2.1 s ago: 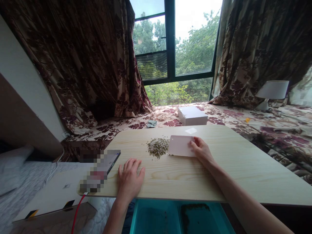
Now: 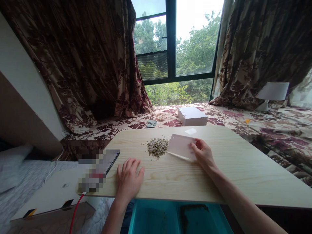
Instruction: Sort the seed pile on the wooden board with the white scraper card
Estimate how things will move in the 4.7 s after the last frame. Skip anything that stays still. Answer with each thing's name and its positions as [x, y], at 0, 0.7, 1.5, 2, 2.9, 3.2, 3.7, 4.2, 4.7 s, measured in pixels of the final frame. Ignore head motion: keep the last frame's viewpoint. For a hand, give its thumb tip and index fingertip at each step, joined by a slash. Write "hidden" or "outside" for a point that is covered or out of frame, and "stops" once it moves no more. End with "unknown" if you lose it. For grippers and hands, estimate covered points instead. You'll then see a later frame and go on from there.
white scraper card: [183, 147] [179, 148] stops
right hand: [189, 141]/[191, 139] [187, 141]/[188, 139] [188, 142]/[189, 140] [187, 141]/[188, 139] [186, 141]/[185, 139] [184, 142]/[183, 139] [186, 142]/[185, 139] stops

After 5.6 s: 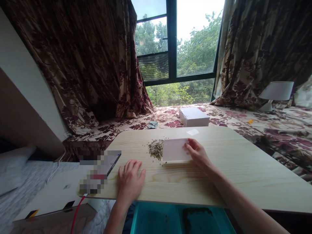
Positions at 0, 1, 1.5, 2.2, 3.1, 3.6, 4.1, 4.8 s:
white scraper card: [177, 150] [179, 170] [176, 152] [165, 153] [182, 147] [183, 148] [181, 148] [182, 151]
right hand: [185, 143]/[184, 141] [182, 156]/[181, 155] [184, 144]/[183, 143] [171, 145]/[170, 144] [189, 140]/[188, 138] [191, 141]/[192, 140] [189, 143]/[190, 141] [190, 144]/[189, 141]

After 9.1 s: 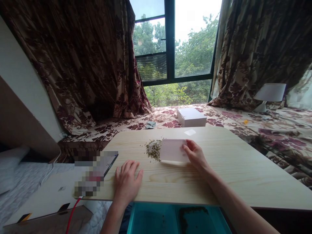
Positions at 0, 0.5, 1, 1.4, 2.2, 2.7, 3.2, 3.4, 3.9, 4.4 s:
white scraper card: [175, 150] [173, 150] [172, 151] [170, 148] [165, 150] [164, 156] [175, 180] [184, 199] [191, 178] [183, 147]
right hand: [182, 144]/[182, 142] [181, 144]/[181, 141] [180, 144]/[180, 142] [178, 141]/[177, 139] [172, 142]/[171, 141] [169, 146]/[168, 146] [176, 163]/[176, 163] [183, 175]/[183, 174] [196, 162]/[195, 162] [190, 143]/[191, 139]

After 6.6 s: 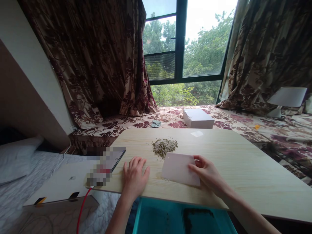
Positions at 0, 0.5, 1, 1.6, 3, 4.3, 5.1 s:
white scraper card: [181, 169] [189, 154] [184, 155] [177, 182] [173, 155] [191, 145] [191, 146]
right hand: [188, 164]/[187, 160] [197, 150]/[199, 147] [191, 151]/[192, 147] [185, 173]/[185, 168] [181, 152]/[182, 148] [198, 142]/[199, 140] [199, 144]/[199, 140]

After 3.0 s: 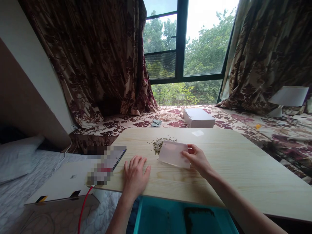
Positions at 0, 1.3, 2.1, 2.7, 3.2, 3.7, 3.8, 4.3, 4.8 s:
white scraper card: [175, 155] [192, 145] [192, 146] [193, 147] [188, 146] [184, 144] [184, 145] [190, 169] [195, 152]
right hand: [182, 151]/[183, 147] [199, 142]/[200, 139] [200, 144]/[200, 139] [202, 145]/[201, 140] [196, 143]/[195, 139] [191, 140]/[190, 136] [190, 140]/[189, 137] [195, 159]/[193, 157] [202, 147]/[200, 144]

